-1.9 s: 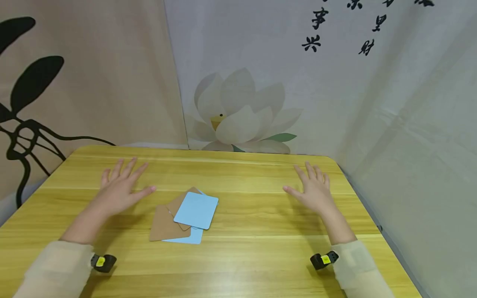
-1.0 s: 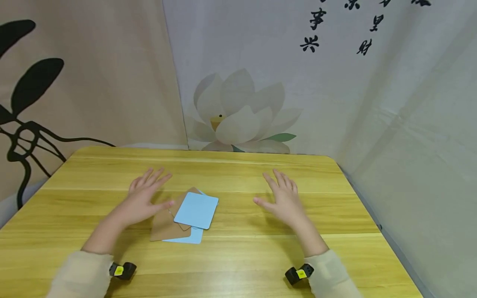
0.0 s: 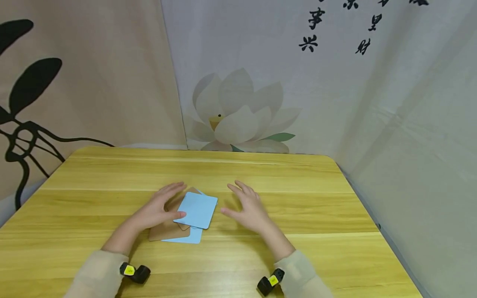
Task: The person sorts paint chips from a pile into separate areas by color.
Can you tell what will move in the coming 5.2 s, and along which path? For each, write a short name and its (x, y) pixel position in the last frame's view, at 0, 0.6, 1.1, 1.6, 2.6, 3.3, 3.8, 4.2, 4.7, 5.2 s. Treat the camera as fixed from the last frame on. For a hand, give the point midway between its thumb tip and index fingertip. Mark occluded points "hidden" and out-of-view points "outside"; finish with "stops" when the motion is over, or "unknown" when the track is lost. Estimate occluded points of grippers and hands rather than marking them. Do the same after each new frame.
light blue paint chip: (196, 210) (196, 210) (196, 210) (196, 210) (203, 204) (229, 201) (243, 196) stops
left hand: (182, 199) (185, 202) (186, 206) (186, 208) (193, 204) (220, 202) (233, 197) stops
right hand: (220, 196) (208, 204) (203, 209) (201, 213) (210, 207) (235, 205) (248, 199) stops

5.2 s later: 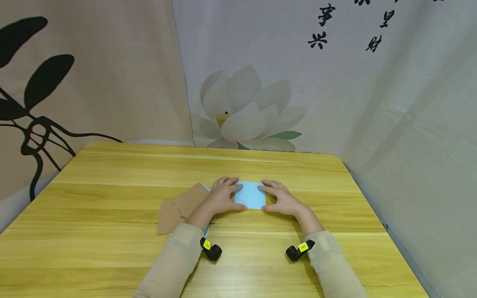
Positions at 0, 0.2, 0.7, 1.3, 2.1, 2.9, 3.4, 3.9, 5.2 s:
brown paint chip: hidden hidden hidden (206, 206) (206, 206) (203, 205) (202, 206) (203, 206) (238, 225)
left hand: (241, 195) (241, 195) (234, 195) (217, 199) (193, 204) (190, 205) (191, 205) (191, 206) (226, 227)
right hand: (255, 197) (255, 196) (252, 194) (242, 196) (219, 204) (207, 208) (207, 208) (207, 208) (243, 227)

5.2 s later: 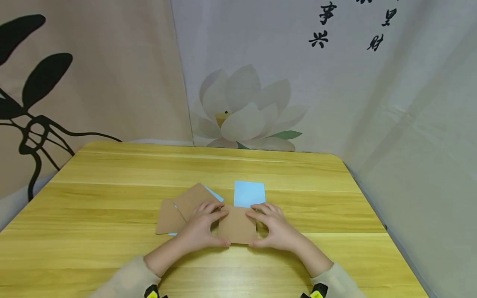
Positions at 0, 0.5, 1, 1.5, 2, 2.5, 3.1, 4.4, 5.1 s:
brown paint chip: (238, 225) (249, 229) (253, 232) stops
left hand: (225, 227) (237, 233) (240, 234) (239, 234) (233, 227) (209, 218) (189, 210) stops
right hand: (242, 227) (254, 232) (257, 234) (257, 234) (255, 229) (242, 220) (225, 210) (196, 201) unknown

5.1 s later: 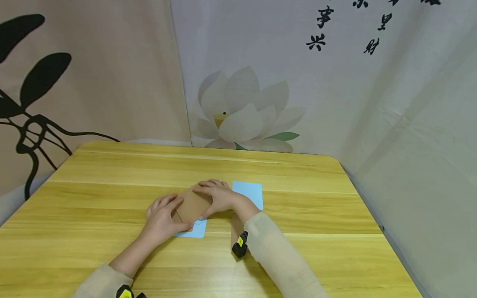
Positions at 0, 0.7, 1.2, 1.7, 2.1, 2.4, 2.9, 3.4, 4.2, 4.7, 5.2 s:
brown paint chip: (194, 204) (194, 204) (199, 206) (209, 210) (223, 217) (233, 222) (246, 230) (251, 234) (250, 235) (243, 236) (243, 236)
left hand: (184, 210) (184, 210) (187, 210) (197, 215) (211, 221) (220, 226) (233, 233) (238, 237) (238, 236) (231, 228) (207, 216)

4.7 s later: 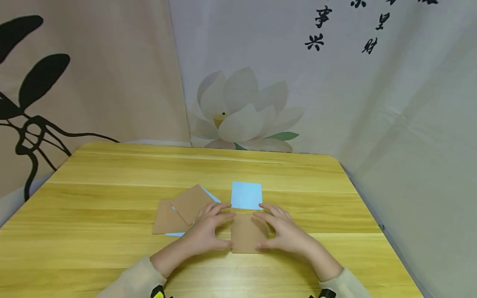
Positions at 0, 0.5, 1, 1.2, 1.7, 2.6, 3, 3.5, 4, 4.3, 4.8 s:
brown paint chip: (194, 204) (194, 204) (194, 204) (194, 204) (194, 204) (191, 205) (192, 206) (193, 206) (195, 205) (199, 206) (211, 213)
left hand: (231, 228) (206, 216) (191, 210) (186, 210) (183, 210) (184, 211) (184, 211) (183, 212) (184, 210) (188, 211) (198, 218)
right hand: (250, 228) (237, 219) (222, 211) (216, 209) (203, 203) (193, 200) (193, 202) (193, 203) (195, 202) (201, 202) (215, 210)

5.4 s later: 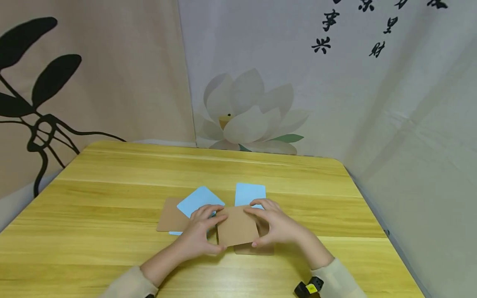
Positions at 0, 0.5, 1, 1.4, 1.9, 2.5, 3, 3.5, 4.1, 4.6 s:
brown paint chip: (237, 226) (249, 233) (254, 235) stops
left hand: (223, 231) (236, 237) (241, 238) (241, 238) (241, 237) (232, 229) (214, 219) (202, 213) (191, 212) (191, 212)
right hand: (242, 226) (256, 234) (259, 234) (260, 235) (259, 235) (255, 227) (242, 216) (230, 208) (214, 202) (206, 201)

